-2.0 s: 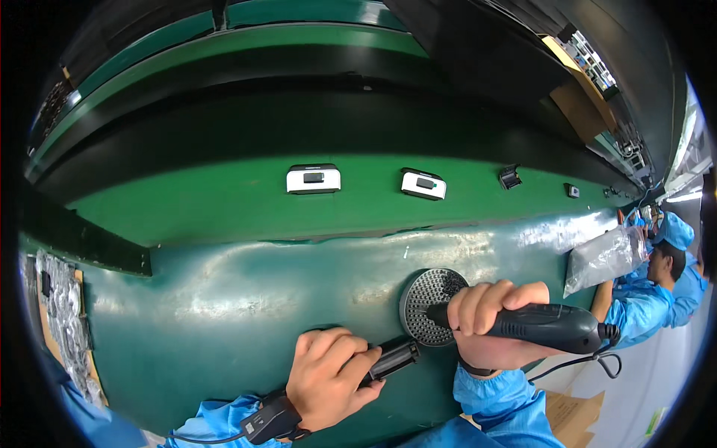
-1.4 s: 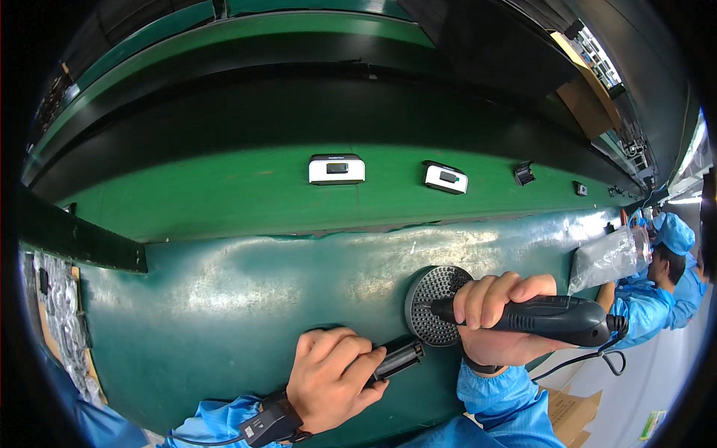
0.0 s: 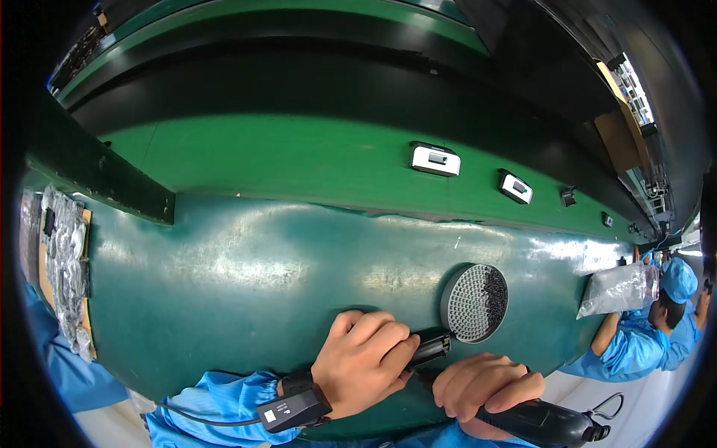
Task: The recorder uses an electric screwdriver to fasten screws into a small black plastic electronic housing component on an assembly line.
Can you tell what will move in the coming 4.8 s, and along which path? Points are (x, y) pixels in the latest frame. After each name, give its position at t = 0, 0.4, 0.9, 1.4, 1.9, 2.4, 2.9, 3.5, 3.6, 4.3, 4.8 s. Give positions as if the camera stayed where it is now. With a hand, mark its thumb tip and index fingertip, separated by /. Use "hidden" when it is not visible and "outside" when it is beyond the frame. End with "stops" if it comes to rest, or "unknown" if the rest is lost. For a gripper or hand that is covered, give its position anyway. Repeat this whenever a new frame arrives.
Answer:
black electric screwdriver: (518, 414) (506, 426) (501, 433) (491, 439) (502, 414) (524, 247) (496, 220) (497, 224) (498, 220) (495, 216) (478, 199)
small black and white plastic housing: (421, 347) (416, 351) (409, 355) (400, 358) (397, 364) (362, 343) (390, 328) (445, 293) (434, 296) (390, 128) (390, 128)
small black and white plastic housing: (435, 160) (435, 160) (435, 160) (435, 160) (435, 160) (435, 160) (435, 160) (435, 160) (435, 160) (435, 160) (446, 133)
left hand: (400, 375)/(416, 344) (393, 380)/(411, 347) (387, 385)/(404, 350) (384, 386)/(400, 351) (372, 386)/(385, 357) (338, 350)/(343, 321) (298, 303)/(306, 291) (384, 270)/(439, 266) (376, 268)/(424, 274) (321, 114)/(316, 82) (423, 121)/(419, 92)
right hand: (521, 418)/(497, 402) (459, 435)/(480, 413) (443, 441)/(469, 419) (431, 443)/(456, 423) (528, 409)/(457, 401) (559, 257)/(532, 231) (529, 225)/(493, 202) (541, 233)/(506, 212) (541, 230)/(504, 210) (534, 224)/(497, 201) (524, 206)/(485, 184)

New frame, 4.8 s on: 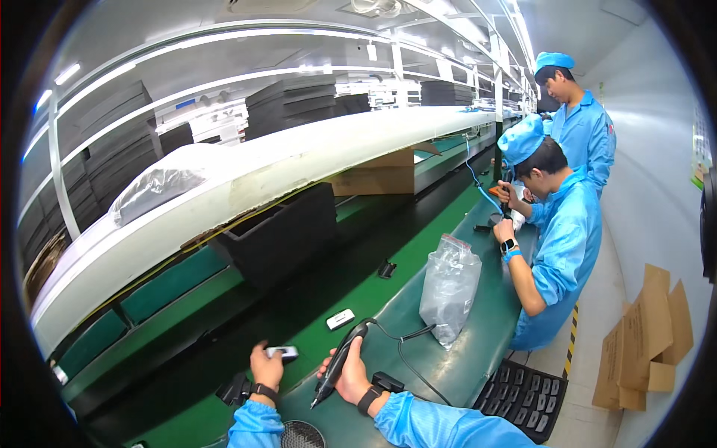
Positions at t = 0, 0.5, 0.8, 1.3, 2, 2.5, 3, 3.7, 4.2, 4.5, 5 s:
black electric screwdriver: (339, 362) (353, 357) (358, 358) (362, 357) (362, 362) (349, 435) (337, 435) (330, 433) (339, 417) (343, 413) outside
small black and white plastic housing: (281, 353) (280, 390) (279, 415) outside outside outside outside stops
left hand: (284, 351)/(269, 337) outside outside outside outside outside outside outside stops
right hand: (366, 336)/(337, 351) (375, 333)/(346, 348) (380, 333)/(350, 349) (387, 330)/(355, 347) (384, 331)/(356, 350) (383, 431)/(336, 424) (371, 446)/(327, 424) (367, 442)/(323, 419) (375, 416)/(329, 401) (380, 406)/(333, 396) outside

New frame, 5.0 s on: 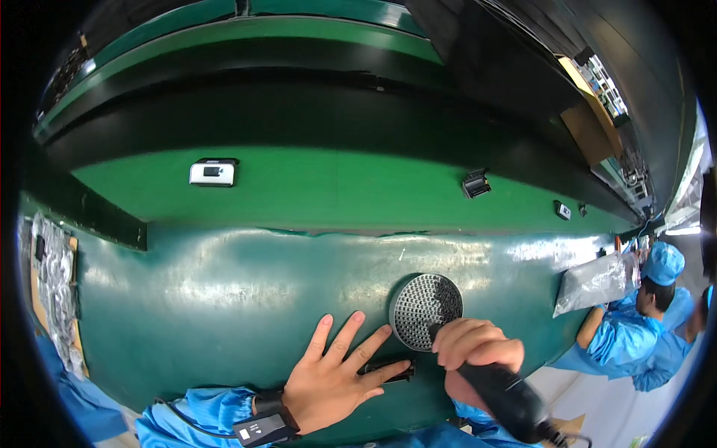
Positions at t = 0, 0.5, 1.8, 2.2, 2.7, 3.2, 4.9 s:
black electric screwdriver: (493, 384) (490, 410) (472, 421) (541, 359) (517, 333) (524, 364) (510, 325)
left hand: (378, 394)/(405, 364) (375, 400)/(407, 369) (372, 398)/(404, 368) (373, 393)/(401, 369) (370, 392)/(395, 369) stops
right hand: (467, 389)/(475, 355) (498, 441)/(501, 429) (455, 435)/(457, 423) (583, 389)/(544, 343) (568, 370)/(507, 311) (560, 393)/(529, 355) (569, 364)/(515, 294)

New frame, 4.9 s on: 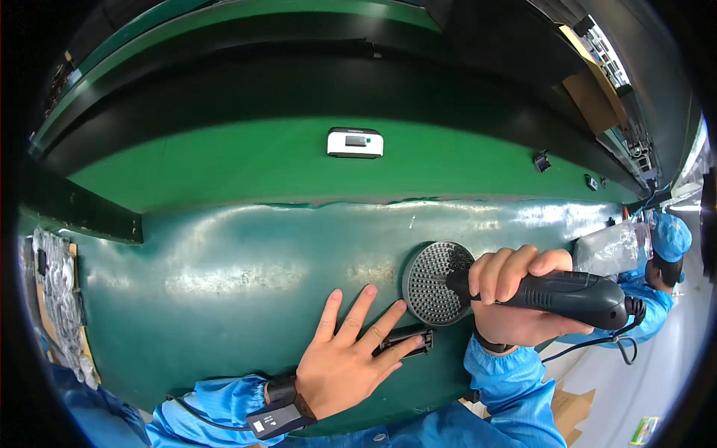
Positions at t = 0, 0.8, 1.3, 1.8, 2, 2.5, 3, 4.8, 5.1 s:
black electric screwdriver: (538, 293) (551, 338) (479, 402) (510, 374) (513, 369) (510, 370) (508, 374) (519, 321) (519, 305)
small black and white plastic housing: (403, 342) (399, 346) (398, 344) (396, 345) (397, 344) (396, 345) (398, 346) (384, 355) (383, 354)
left hand: (395, 367)/(417, 341) (398, 373)/(403, 321) (383, 371)/(394, 339) (387, 373)/(390, 361) (387, 372)/(385, 362) (386, 371)/(382, 364) (388, 376)/(386, 366) (370, 377)/(373, 349) (370, 377)/(373, 350)
right hand: (594, 333)/(542, 263) (615, 366)/(575, 316) (522, 425)/(478, 406) (577, 373)/(523, 369) (580, 362)/(528, 358) (579, 365)/(521, 360) (575, 367)/(514, 364) (578, 358)/(523, 299) (580, 354)/(522, 280)

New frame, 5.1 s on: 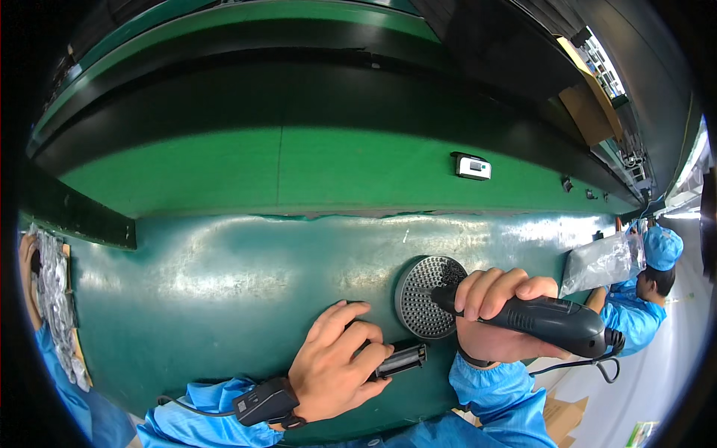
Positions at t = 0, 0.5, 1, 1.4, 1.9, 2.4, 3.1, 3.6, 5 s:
black electric screwdriver: (524, 315) (522, 318) (482, 414) (480, 414) (479, 417) (480, 417) (466, 427) (454, 437) (515, 235)
small black and white plastic housing: (397, 358) (395, 359) (395, 358) (396, 359) (398, 360) (397, 361) (397, 361) (390, 364) (465, 371)
left hand: (383, 380)/(388, 355) (381, 378)/(387, 353) (376, 383)/(386, 357) (378, 383)/(386, 357) (377, 384)/(388, 358) (378, 384)/(388, 356) (376, 386)/(387, 356) (365, 381)/(380, 352) (355, 362)/(368, 306)
right hand: (575, 357)/(528, 293) (564, 368)/(517, 293) (475, 443)/(465, 416) (459, 433)/(453, 409) (458, 436)/(454, 410) (430, 430)/(458, 407) outside/(447, 428) (413, 443)/(405, 427) (522, 218)/(512, 216)

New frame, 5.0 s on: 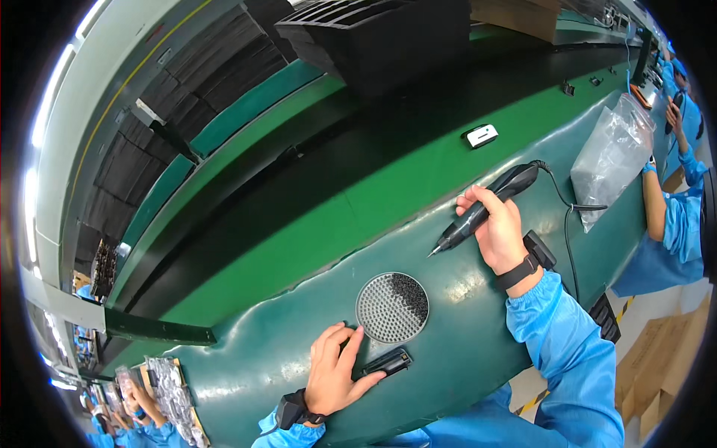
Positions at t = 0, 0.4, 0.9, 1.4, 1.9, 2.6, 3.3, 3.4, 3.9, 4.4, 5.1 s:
black electric screwdriver: (485, 206) (478, 211) (476, 212) (478, 211) (480, 209) (480, 203) (473, 212) stops
small black and white plastic housing: (384, 365) (390, 390) (387, 385) (254, 292) (240, 268) (264, 260) stops
left hand: (378, 376)/(362, 331) (385, 390)/(375, 345) (377, 390)/(382, 377) (274, 295)/(270, 294) (272, 279)/(264, 262) (267, 286)/(243, 262) (274, 291)/(254, 272) (274, 300)/(256, 280) (307, 340)/(288, 311) (312, 339)/(299, 311) (285, 342)/(286, 332)
right hand: (477, 189)/(472, 191) (479, 188)/(474, 193) (481, 186)/(475, 193) (482, 188)/(476, 193) (480, 190)/(475, 193) (475, 186)/(466, 187) (462, 229)/(474, 186) (461, 228)/(474, 185) (467, 226)/(476, 182) (472, 224)/(479, 180) (478, 227)/(483, 181)

